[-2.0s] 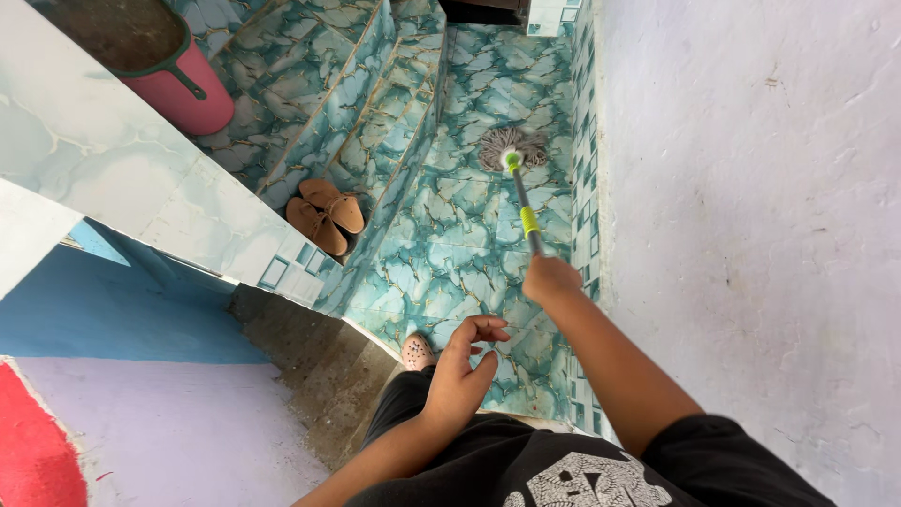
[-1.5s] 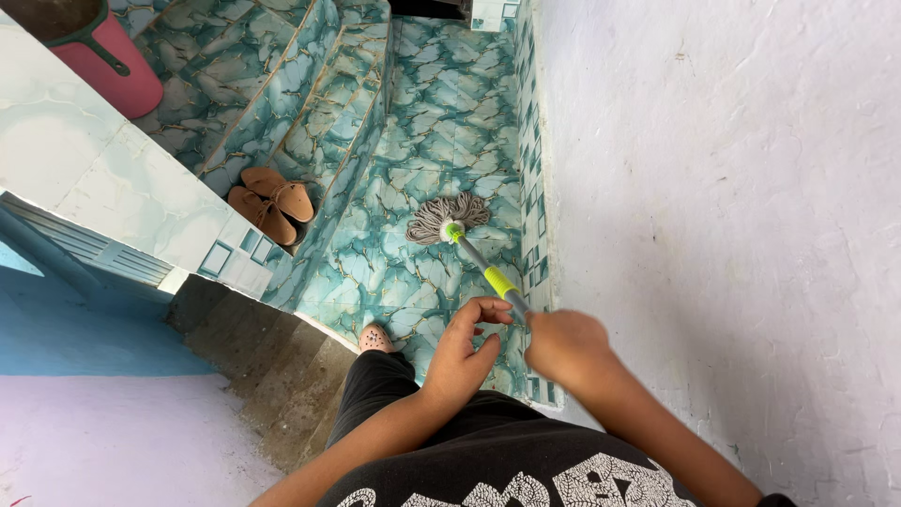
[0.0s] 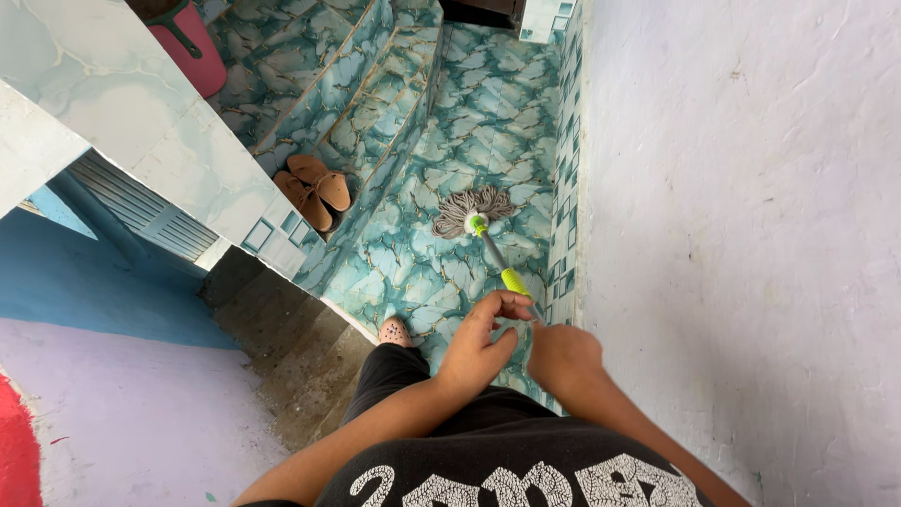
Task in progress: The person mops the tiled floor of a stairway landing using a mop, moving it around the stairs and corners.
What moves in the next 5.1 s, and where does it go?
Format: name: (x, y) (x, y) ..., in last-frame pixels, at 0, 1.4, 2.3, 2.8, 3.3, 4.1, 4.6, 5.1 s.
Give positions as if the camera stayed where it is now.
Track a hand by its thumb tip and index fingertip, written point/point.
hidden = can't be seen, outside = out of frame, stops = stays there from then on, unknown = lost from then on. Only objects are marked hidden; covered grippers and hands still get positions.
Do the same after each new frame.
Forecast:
string mop with grey and green handle: (480, 228) (451, 239) (433, 168) (458, 242) (445, 213) (458, 192) (490, 231) (480, 168)
left hand: (509, 333)/(525, 304) (539, 338)/(552, 309) (487, 315)/(493, 281) (532, 328)/(544, 296) (499, 322)/(507, 290) (537, 324)/(548, 291) (538, 336)/(552, 307) (494, 329)/(501, 298)
right hand: (545, 350)/(540, 332) (571, 356)/(557, 329) (517, 266)/(505, 240) (594, 346)/(565, 316) (513, 325)/(518, 321) (571, 297)/(556, 269) (590, 337)/(576, 313) (526, 271)/(528, 260)

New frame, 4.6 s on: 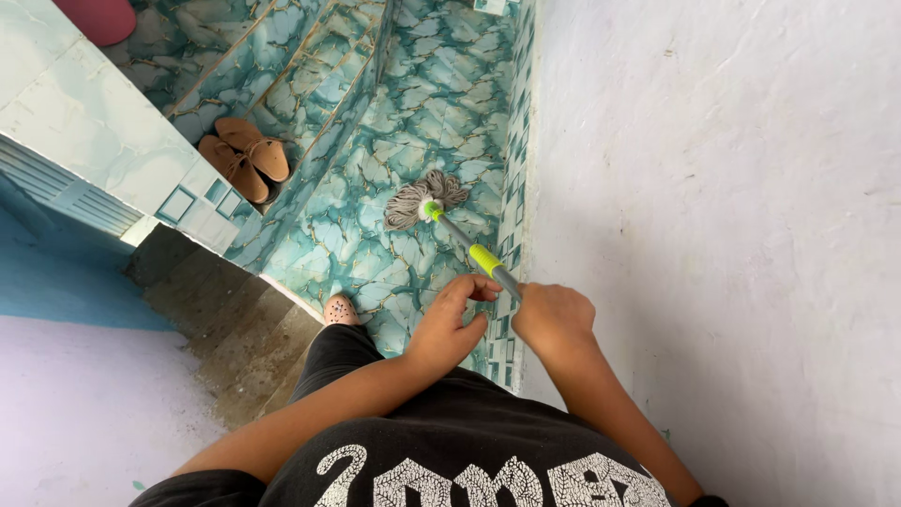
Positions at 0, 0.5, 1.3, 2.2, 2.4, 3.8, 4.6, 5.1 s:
string mop with grey and green handle: (438, 214) (435, 153) (443, 214) (447, 119) (443, 160) (468, 201) (491, 132) (469, 176)
left hand: (481, 316)/(494, 288) (438, 310)/(445, 280) (468, 318)/(481, 290) (412, 307)/(414, 275) (423, 307)/(428, 275) (435, 308)/(437, 271) (408, 297)/(411, 265) (424, 306)/(429, 274)
right hand: (532, 318)/(521, 296) (479, 256)/(481, 246) (526, 346)/(515, 315) (510, 226)/(506, 207) (505, 265)/(500, 246) (546, 275)/(546, 277) (540, 201)/(544, 204) (514, 252)/(515, 252)

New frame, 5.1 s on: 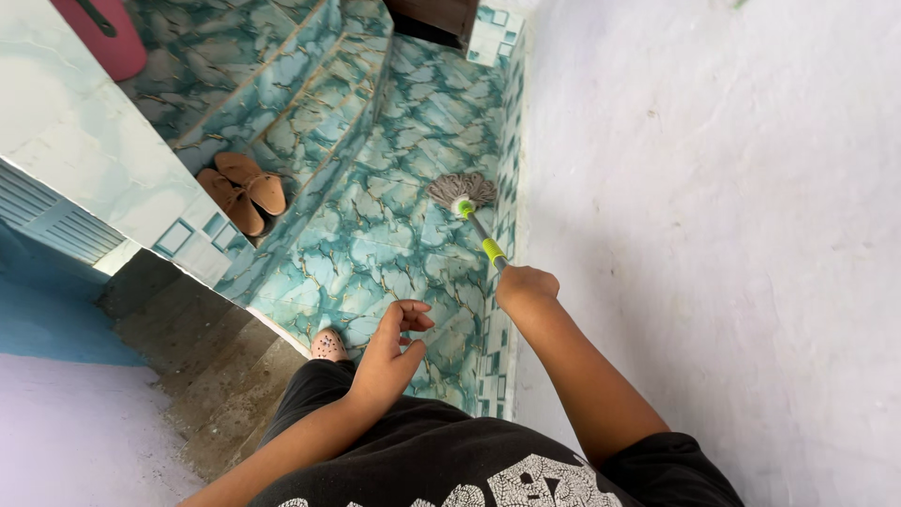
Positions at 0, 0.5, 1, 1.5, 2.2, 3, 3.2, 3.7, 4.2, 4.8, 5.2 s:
string mop with grey and green handle: (467, 211) (463, 244) (478, 203) (460, 187) (437, 218) (434, 180) (422, 218) (411, 239) (410, 192) (406, 197) (401, 253)
left hand: (419, 346)/(424, 312) (416, 348)/(425, 314) (397, 336)/(400, 303) (407, 344)/(413, 312) (430, 343)/(437, 310) (422, 337)/(426, 306) (461, 344)/(465, 312) (452, 346)/(458, 313) (428, 328)/(430, 297) (429, 331)/(431, 297) (466, 329)/(461, 296)
right hand: (511, 288)/(513, 288) (506, 348)/(508, 345) (502, 283)/(505, 280) (484, 294)/(491, 276) (481, 329)/(483, 320) (487, 307)/(479, 280) (512, 339)/(492, 304) (488, 362)/(477, 339) (468, 281)/(470, 274) (476, 300)/(469, 289) (508, 342)/(490, 325)

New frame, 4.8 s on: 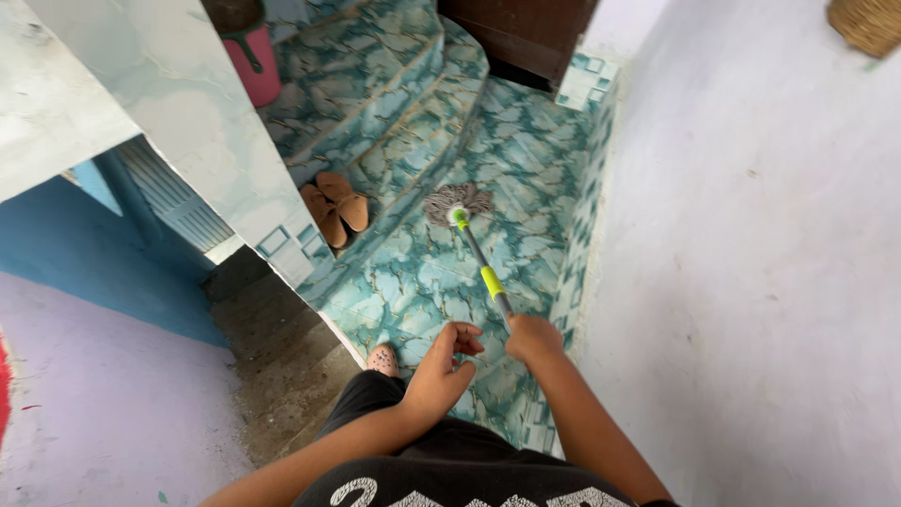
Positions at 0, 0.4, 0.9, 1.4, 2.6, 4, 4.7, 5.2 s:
string mop with grey and green handle: (462, 223) (452, 282) (442, 219) (442, 222) (443, 205) (440, 203) (443, 236) (453, 279)
left hand: (470, 367)/(476, 332) (508, 371)/(507, 336) (476, 372)/(475, 338) (472, 370)/(471, 332) (462, 366)/(460, 330) (476, 365)/(476, 328) (312, 291)/(325, 298) (362, 334)/(365, 338)
right hand: (518, 337)/(511, 324) (550, 393)/(532, 370) (495, 343)/(491, 325) (530, 356)/(520, 320) (499, 318)/(495, 305) (487, 342)/(490, 325) (558, 394)/(536, 346) (560, 423)/(542, 381)

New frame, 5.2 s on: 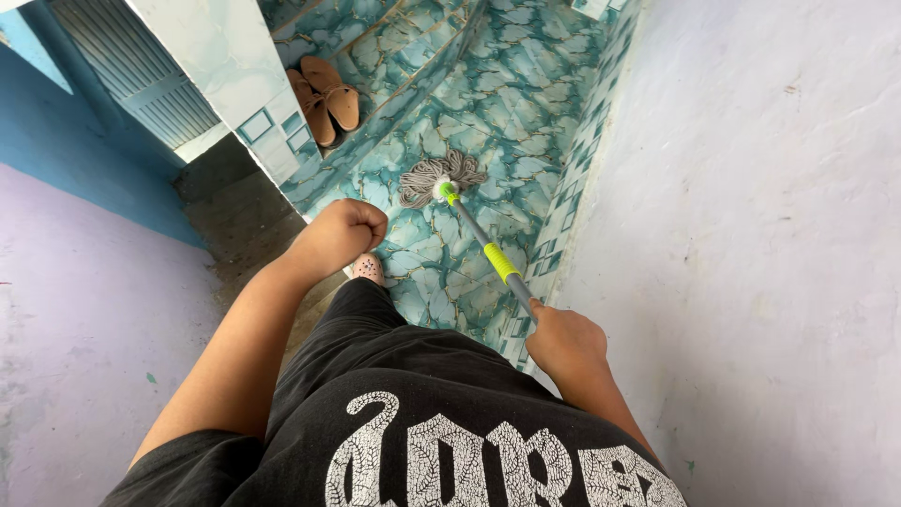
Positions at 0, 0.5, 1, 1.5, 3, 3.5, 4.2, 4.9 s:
string mop with grey and green handle: (452, 197) (432, 156) (447, 122) (438, 178) (448, 186) (462, 184) (493, 134) (482, 185)
left hand: (360, 243)/(363, 248) (399, 245)/(404, 250) (402, 231)/(408, 238) (446, 230)/(447, 239) (402, 211)/(403, 218) (385, 230)/(388, 235) (357, 237)/(358, 243) (397, 234)/(400, 241)
right hand: (547, 338)/(531, 302) (500, 248)/(498, 239) (513, 233)/(509, 210) (519, 297)/(517, 278) (527, 298)/(520, 281) (493, 256)/(495, 244) (568, 270)/(562, 246) (540, 269)/(545, 284)

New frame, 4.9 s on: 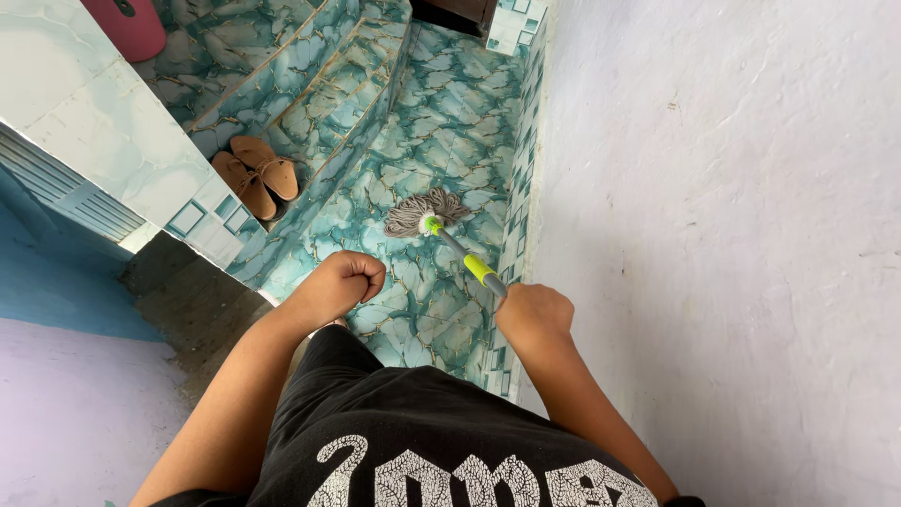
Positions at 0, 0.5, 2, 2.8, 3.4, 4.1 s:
string mop with grey and green handle: (436, 228) (442, 185) (439, 203) (439, 202) (432, 216) (441, 178)
left hand: (357, 292)/(360, 298) (330, 298)/(332, 303) (346, 310)/(349, 317) (338, 283)/(341, 289) (339, 237)/(326, 237) (340, 230)/(326, 227)
right hand: (505, 301)/(513, 314) (480, 217)/(494, 224) (502, 316)/(500, 304) (529, 316)/(513, 284) (498, 317)/(497, 309) (529, 283)/(519, 263)

